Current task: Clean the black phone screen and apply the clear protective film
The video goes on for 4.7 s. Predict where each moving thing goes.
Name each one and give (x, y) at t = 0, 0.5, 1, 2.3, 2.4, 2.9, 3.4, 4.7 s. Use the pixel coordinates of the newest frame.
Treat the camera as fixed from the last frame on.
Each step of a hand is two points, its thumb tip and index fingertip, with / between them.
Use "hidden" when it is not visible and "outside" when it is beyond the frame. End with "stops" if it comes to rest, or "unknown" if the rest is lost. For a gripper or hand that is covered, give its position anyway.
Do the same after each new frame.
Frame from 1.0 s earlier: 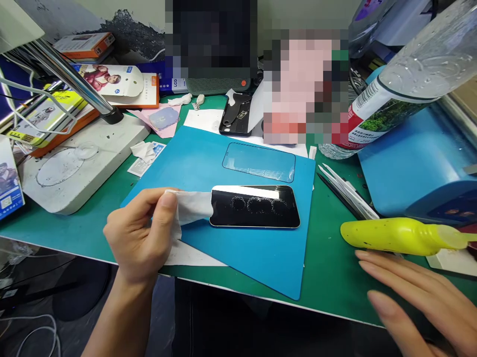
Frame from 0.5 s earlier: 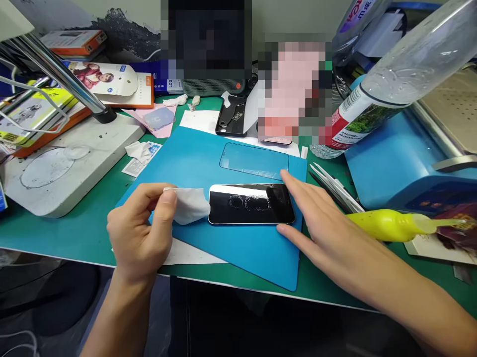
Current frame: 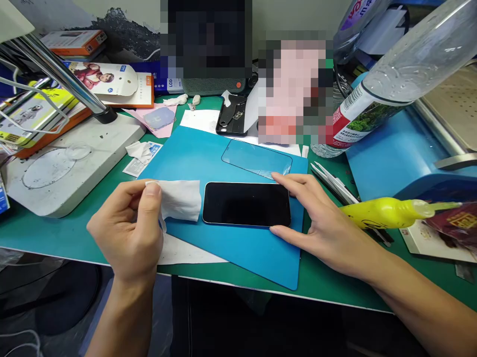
white cleaning wipe: (179, 200) (185, 204) (135, 167) (206, 191) (206, 193) (207, 196) (222, 197) (208, 203)
left hand: (155, 184)/(165, 189) (160, 181)/(170, 189) (97, 139)/(121, 145) (198, 190)/(202, 191) (196, 189)/(198, 189) (197, 190)/(203, 189) (220, 220)/(231, 208) (214, 244)/(210, 210)
right hand: (275, 222)/(269, 173) (270, 223)/(265, 174) (267, 221)/(262, 176) (266, 222)/(261, 179) (266, 223)/(260, 180) (265, 222)/(261, 181) (267, 224)/(260, 184) (261, 232)/(256, 185)

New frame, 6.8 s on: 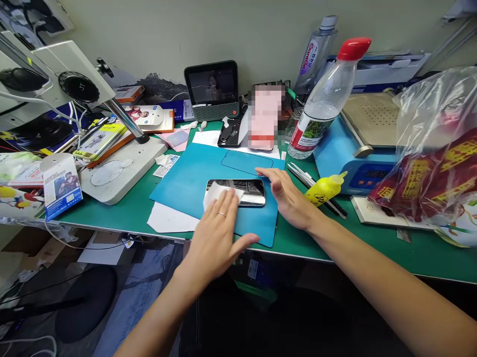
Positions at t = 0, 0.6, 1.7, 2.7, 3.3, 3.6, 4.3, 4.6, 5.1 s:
white cleaning wipe: (218, 193) (238, 187) (221, 194) (207, 192) (201, 187) (216, 186) (205, 186) (235, 185) (204, 189)
left hand: (258, 235)/(237, 194) (296, 228)/(264, 183) (272, 238)/(246, 192) (244, 215)/(223, 182) (233, 212)/(216, 181) (263, 215)/(238, 181) (248, 201)/(224, 177) (290, 216)/(262, 181) (249, 213)/(225, 181)
right hand: (275, 181)/(250, 170) (275, 179)/(252, 169) (277, 178)/(250, 171) (253, 186)/(251, 170) (252, 206)/(248, 169) (252, 206)/(247, 174) (248, 210)/(250, 164) (251, 216)/(258, 159) (251, 209)/(254, 159)

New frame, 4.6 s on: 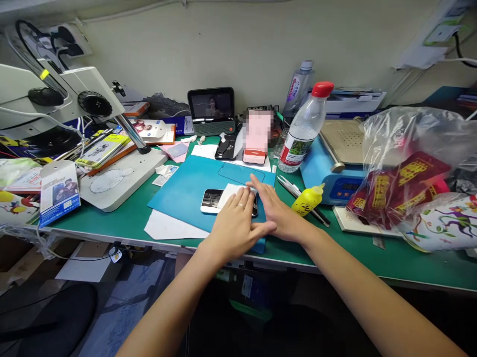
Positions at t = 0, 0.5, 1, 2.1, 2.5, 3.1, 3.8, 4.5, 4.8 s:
white cleaning wipe: (230, 194) (201, 198) (217, 202) (233, 201) (203, 199) (213, 204) (228, 203) (233, 195) (223, 205)
left hand: (279, 223)/(255, 192) (243, 220)/(221, 191) (255, 237)/(239, 201) (291, 244)/(257, 199) (235, 223)/(217, 196) (255, 239)/(232, 201) (276, 246)/(249, 202) (277, 215)/(251, 188) (260, 238)/(245, 204)
right hand: (244, 224)/(251, 171) (244, 217)/(247, 172) (257, 214)/(251, 172) (256, 194)/(252, 169) (264, 193)/(251, 170) (274, 194)/(250, 172) (270, 194)/(248, 173) (283, 186)/(252, 172) (260, 193)/(246, 176)

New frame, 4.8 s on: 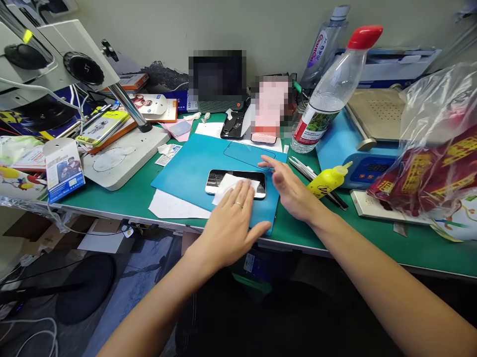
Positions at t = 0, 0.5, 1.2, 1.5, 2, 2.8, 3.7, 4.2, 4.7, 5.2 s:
white cleaning wipe: (230, 186) (229, 173) (207, 180) (205, 183) (211, 187) (218, 182) (218, 177) (223, 180) (197, 181) (198, 163)
left hand: (269, 221)/(253, 186) (276, 192)/(252, 169) (230, 202)/(219, 179) (229, 205)/(222, 182) (234, 215)/(227, 187) (241, 210)/(226, 180) (242, 202)/(230, 176) (242, 208)/(236, 178) (206, 188)/(212, 189) (194, 151)/(199, 149)
right hand: (272, 173)/(256, 155) (251, 195)/(251, 161) (249, 198)/(250, 161) (248, 198)/(249, 162) (249, 199)/(249, 163) (251, 197)/(250, 164) (249, 199)/(251, 162) (250, 198)/(253, 159) (243, 160)/(249, 138) (240, 161)/(242, 141)

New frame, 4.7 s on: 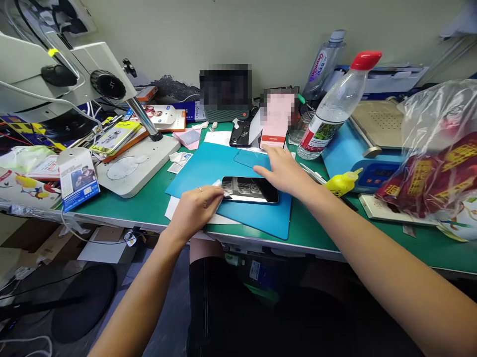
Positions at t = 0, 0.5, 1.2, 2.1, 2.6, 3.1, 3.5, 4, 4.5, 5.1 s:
white cleaning wipe: (217, 188) (215, 171) (216, 164) stops
clear protective film: (255, 160) (255, 160) (255, 157) (261, 173) (258, 187) (252, 188) stops
left hand: (222, 195)/(228, 196) (209, 159)/(213, 157) (208, 158)/(212, 163) (242, 198)/(242, 172) (240, 199)/(244, 172) (237, 197)/(239, 167) (238, 198)/(238, 171) (238, 198)/(238, 171) stops
right hand: (255, 167)/(259, 146) (251, 168)/(251, 148) (251, 164)/(250, 141) (283, 185)/(278, 151) (273, 200)/(273, 170) (270, 200)/(270, 172) (269, 202)/(270, 166) (269, 202)/(269, 169) (269, 202)/(269, 169) (269, 202)/(266, 178)

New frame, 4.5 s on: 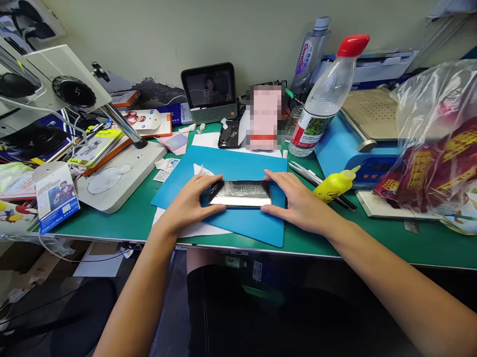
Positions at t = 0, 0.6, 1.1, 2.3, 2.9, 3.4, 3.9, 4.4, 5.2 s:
white cleaning wipe: (201, 170) (201, 170) (201, 170) (201, 170) (201, 170) (202, 183) (221, 189) (265, 185) (209, 188)
left hand: (226, 204)/(225, 177) (227, 205)/(225, 179) (226, 205)/(225, 179) (225, 205)/(225, 178) (220, 197)/(222, 176) (199, 182)/(200, 186) (222, 191)/(222, 196) (261, 179)/(260, 185) (228, 211)/(220, 189)
right hand: (260, 206)/(258, 170) (260, 207)/(256, 180) (260, 207)/(257, 185) (258, 208)/(258, 176) (259, 208)/(254, 179) (263, 199)/(255, 179) (268, 195)/(255, 177) (280, 191)/(262, 166) (283, 190)/(261, 168)

